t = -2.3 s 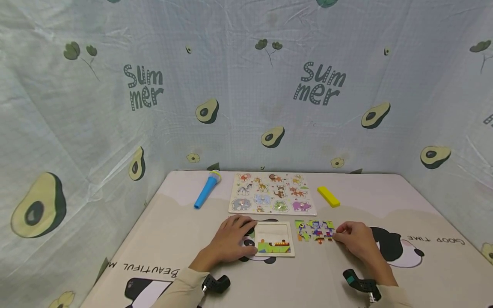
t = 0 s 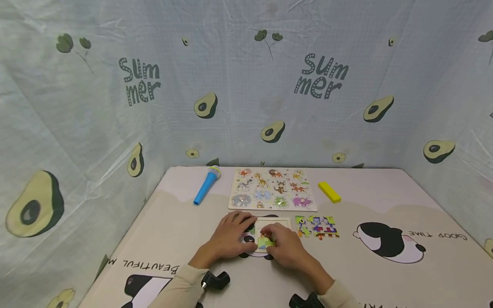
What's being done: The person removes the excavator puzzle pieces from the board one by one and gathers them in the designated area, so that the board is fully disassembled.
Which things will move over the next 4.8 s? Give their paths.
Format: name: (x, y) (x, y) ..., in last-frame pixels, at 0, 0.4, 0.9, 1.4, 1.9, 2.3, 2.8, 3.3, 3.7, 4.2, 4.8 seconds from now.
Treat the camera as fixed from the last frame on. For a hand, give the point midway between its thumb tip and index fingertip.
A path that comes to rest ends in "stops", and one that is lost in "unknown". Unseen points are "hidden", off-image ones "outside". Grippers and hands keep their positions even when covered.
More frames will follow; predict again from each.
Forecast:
green and blue corner jigsaw piece: (263, 243) (264, 242) (268, 240) (291, 238) (303, 242) (305, 246) stops
right hand: (260, 241) (260, 239) (266, 235) (288, 232) (299, 236) (302, 240) (303, 242) (303, 245) (302, 241) (276, 243) (272, 244)

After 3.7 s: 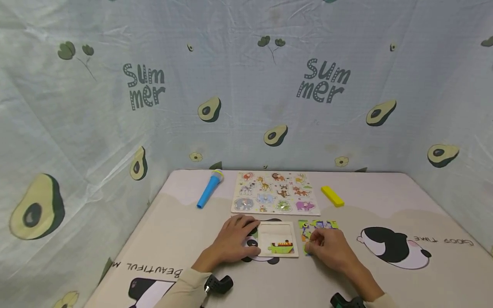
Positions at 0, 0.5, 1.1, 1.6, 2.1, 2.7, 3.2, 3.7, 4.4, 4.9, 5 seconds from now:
green and red edge jigsaw piece: (277, 248) (277, 248) (275, 248) (276, 249) (283, 244) (314, 238) (321, 245) (323, 248) stops
right hand: (305, 245) (279, 247) (275, 248) (275, 249) (281, 242) (307, 234) (319, 239) (323, 243) (323, 246) stops

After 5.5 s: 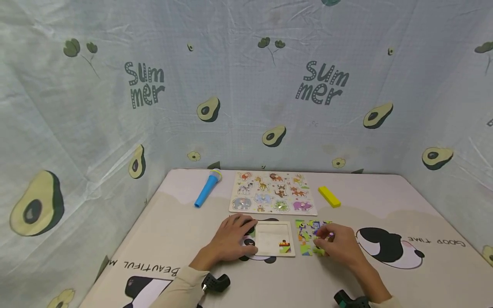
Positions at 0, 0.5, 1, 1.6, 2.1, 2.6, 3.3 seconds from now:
orange and green corner jigsaw piece: (285, 247) (285, 247) (285, 246) (286, 245) (300, 233) (330, 231) (336, 247)
right hand: (311, 238) (282, 245) (279, 248) (278, 248) (292, 232) (322, 229) (332, 242)

